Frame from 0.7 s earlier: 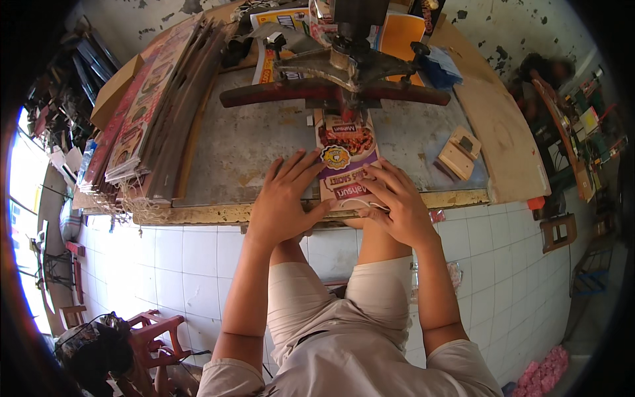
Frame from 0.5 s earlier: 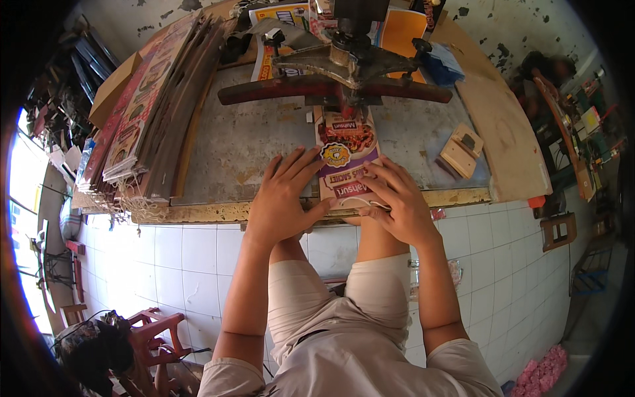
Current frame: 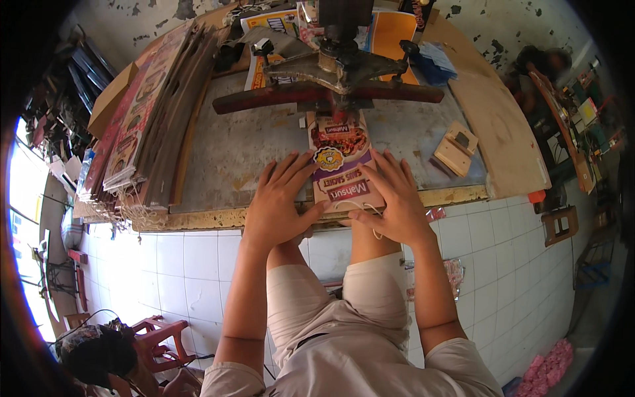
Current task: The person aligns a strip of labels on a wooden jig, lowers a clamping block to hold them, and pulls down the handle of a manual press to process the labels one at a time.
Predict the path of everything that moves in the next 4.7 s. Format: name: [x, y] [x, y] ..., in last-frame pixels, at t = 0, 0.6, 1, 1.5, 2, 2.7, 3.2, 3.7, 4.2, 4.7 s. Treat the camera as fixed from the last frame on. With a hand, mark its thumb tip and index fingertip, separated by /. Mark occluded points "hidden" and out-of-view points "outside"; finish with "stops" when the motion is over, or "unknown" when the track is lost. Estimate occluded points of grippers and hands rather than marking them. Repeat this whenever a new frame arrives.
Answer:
wooden jig block: [454, 150] [454, 150] [454, 150] [454, 149] [398, 161] [393, 164] stops
right hand: [351, 216]/[363, 167] [349, 217]/[362, 168] [352, 213]/[363, 167] [452, 173]/[457, 156] [406, 196]/[407, 177] [438, 180]/[444, 167] [433, 182]/[441, 165] [440, 176]/[437, 159] [436, 175]/[426, 158] [436, 174]/[427, 159]

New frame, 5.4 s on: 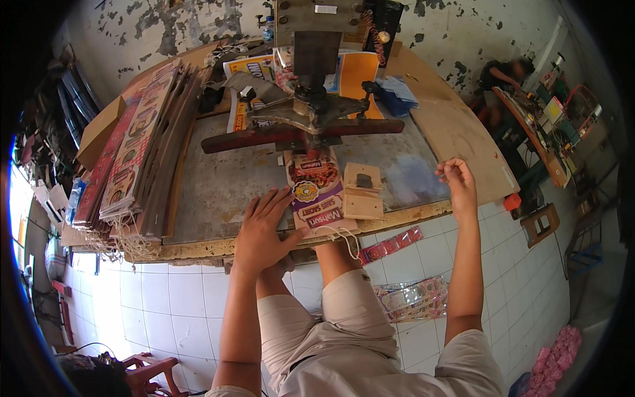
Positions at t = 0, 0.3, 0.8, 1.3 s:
right hand: [446, 165]/[444, 165] [443, 170]/[440, 164] [410, 197]/[414, 181] [403, 194]/[398, 188]

